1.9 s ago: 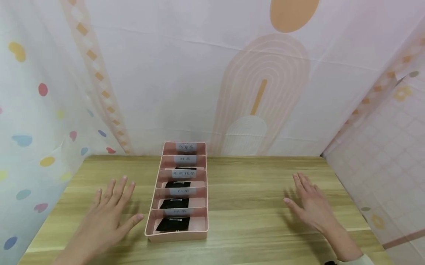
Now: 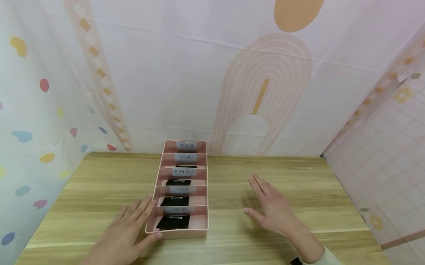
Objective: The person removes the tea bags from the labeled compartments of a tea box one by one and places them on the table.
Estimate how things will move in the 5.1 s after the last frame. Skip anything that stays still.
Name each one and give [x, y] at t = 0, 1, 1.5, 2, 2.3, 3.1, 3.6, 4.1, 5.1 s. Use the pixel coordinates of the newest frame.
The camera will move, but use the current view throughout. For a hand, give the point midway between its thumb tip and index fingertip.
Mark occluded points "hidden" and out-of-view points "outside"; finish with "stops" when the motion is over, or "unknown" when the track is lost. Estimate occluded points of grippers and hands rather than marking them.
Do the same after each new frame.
black and green tea bag: [173, 222] [173, 222] [173, 222] [173, 222] [173, 222] [172, 223] [170, 225] [172, 227] [188, 198]
right hand: [237, 192] [215, 199] [201, 206] [183, 216] [175, 223] [169, 229] [169, 230] [171, 224] [187, 190]

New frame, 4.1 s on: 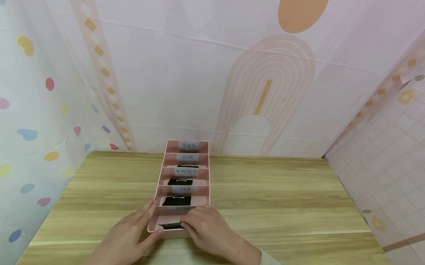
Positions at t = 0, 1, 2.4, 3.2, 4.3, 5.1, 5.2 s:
black and green tea bag: [174, 226] [190, 198] [228, 172] [230, 182] [229, 188] stops
right hand: [173, 223] [189, 189] [227, 160] [227, 171] [225, 176] [227, 173] [227, 172]

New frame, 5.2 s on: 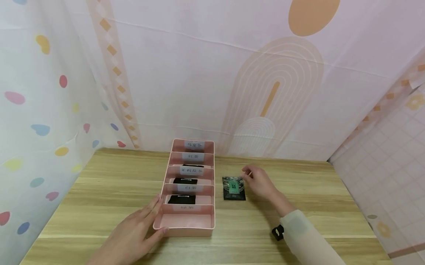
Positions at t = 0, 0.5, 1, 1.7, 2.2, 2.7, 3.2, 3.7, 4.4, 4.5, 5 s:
right hand: [232, 173] [232, 169] [225, 171] [204, 184] [186, 195] [175, 201] stops

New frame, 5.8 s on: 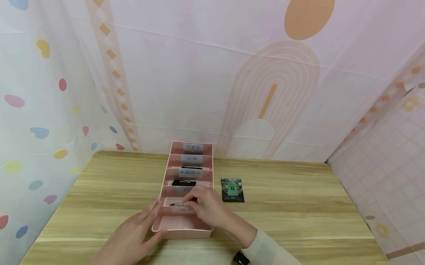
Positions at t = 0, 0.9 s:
black and white tea bag: [180, 204] [193, 191]
right hand: [175, 203] [189, 182]

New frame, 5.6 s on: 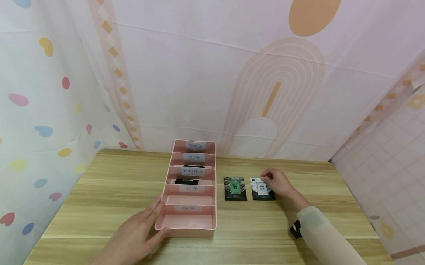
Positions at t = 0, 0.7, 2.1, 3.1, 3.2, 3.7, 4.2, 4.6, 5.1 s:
right hand: [252, 177] [255, 173] [234, 171] [194, 181] [192, 181] [181, 185] stops

